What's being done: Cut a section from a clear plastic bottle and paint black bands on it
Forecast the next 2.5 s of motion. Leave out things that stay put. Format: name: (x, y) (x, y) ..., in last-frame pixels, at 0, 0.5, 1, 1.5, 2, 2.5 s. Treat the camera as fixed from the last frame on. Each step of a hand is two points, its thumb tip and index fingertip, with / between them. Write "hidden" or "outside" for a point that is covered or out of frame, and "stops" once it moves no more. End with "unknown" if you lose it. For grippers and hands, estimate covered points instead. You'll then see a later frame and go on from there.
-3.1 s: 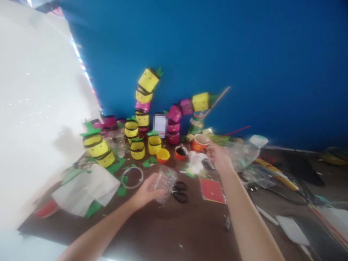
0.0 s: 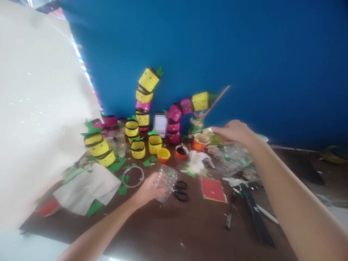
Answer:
pale yellow paper scrap: (208, 130) (208, 130) (200, 132) (201, 118) (218, 96) (257, 51)
right hand: (210, 128)/(222, 135) (217, 130)/(212, 131) (200, 127)/(203, 131) (204, 113)/(202, 114) (226, 93)/(224, 93) (275, 51)/(255, 52)

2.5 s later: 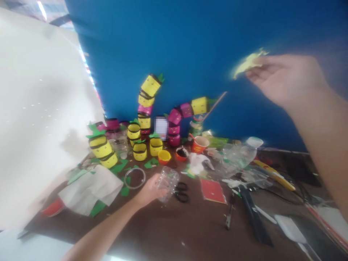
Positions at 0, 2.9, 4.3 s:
clear plastic bottle section: (167, 184) (173, 193) (167, 191)
pale yellow paper scrap: (249, 63) (208, 133) (208, 133)
left hand: (167, 191)/(167, 180) (209, 142)/(213, 137) (168, 203)/(160, 179)
right hand: (264, 63)/(247, 64) (198, 139)/(198, 134) (204, 129)/(205, 130)

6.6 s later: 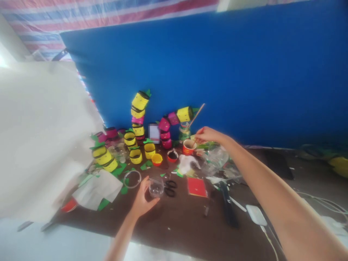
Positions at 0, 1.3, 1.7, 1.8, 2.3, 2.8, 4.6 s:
red-handled paintbrush: (198, 134) (197, 135) (200, 135) (202, 134) (204, 137) (199, 137) (218, 169)
crumpled white tissue: (188, 165) (188, 165) (188, 165) (188, 165) (188, 165) (189, 163) (191, 186)
left hand: (157, 197)/(148, 176) (157, 198)/(148, 176) (156, 198)/(148, 177) (157, 198)/(148, 177) (153, 204)/(148, 191) (184, 170)/(188, 164) (186, 186)/(186, 181)
right hand: (193, 135)/(196, 139) (193, 138)/(196, 141) (193, 135)/(197, 140) (196, 132)/(199, 137) (204, 141)/(201, 141) (195, 141)/(197, 143) (214, 167)/(205, 165)

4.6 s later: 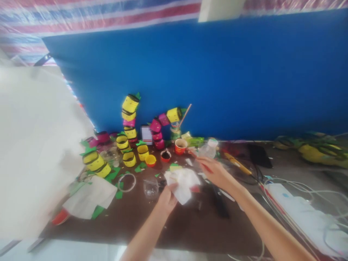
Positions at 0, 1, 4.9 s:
red-handled paintbrush: (206, 165) (220, 208) (224, 213)
crumpled white tissue: (183, 183) (189, 176) (186, 164)
left hand: (179, 184)/(179, 179) (187, 171)/(183, 166) (187, 174)/(194, 181)
right hand: (202, 163)/(194, 162) (242, 230)/(233, 225) (258, 247)/(256, 244)

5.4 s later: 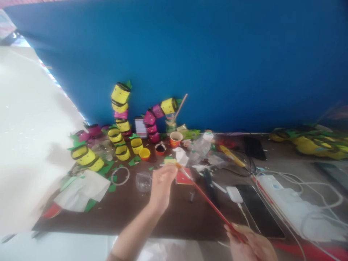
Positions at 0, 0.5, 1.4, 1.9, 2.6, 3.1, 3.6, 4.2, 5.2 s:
clear plastic bottle section: (144, 181) (144, 181) (144, 181) (144, 181) (144, 181) (145, 181) (144, 172) (145, 168) (148, 168)
red-handled paintbrush: (213, 205) (212, 205) (203, 206) (193, 198) (177, 171) (173, 169) (176, 171) (178, 140) (180, 145)
left hand: (178, 168)/(181, 174) (184, 174)/(183, 176) (189, 186)/(183, 188) (169, 177)/(165, 182) (120, 175)/(124, 173) (149, 193)/(142, 169) (149, 178)/(145, 165) (147, 172)/(145, 161) (150, 176)/(149, 165)

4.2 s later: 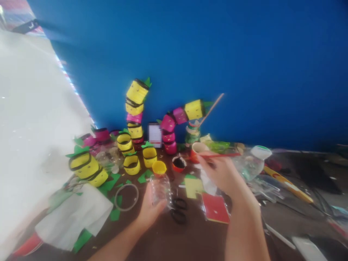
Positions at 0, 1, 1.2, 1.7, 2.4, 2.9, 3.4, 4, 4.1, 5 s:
clear plastic bottle section: (161, 193) (165, 190) (164, 189) (166, 187) (163, 188) stops
red-handled paintbrush: (215, 155) (220, 164) (215, 162) (220, 163) (204, 161) (201, 159) (200, 159) (202, 159) (201, 158) (203, 156)
left hand: (165, 199)/(159, 181) (167, 205)/(164, 187) (165, 206)/(163, 187) (166, 205)/(166, 186) (162, 199)/(162, 184) stops
right hand: (199, 156)/(195, 159) (207, 162)/(201, 155) (208, 160)/(201, 157) (202, 158)/(199, 161) (193, 158)/(189, 160) (192, 158)/(189, 160) (191, 157)/(187, 160) (193, 157)/(190, 159) stops

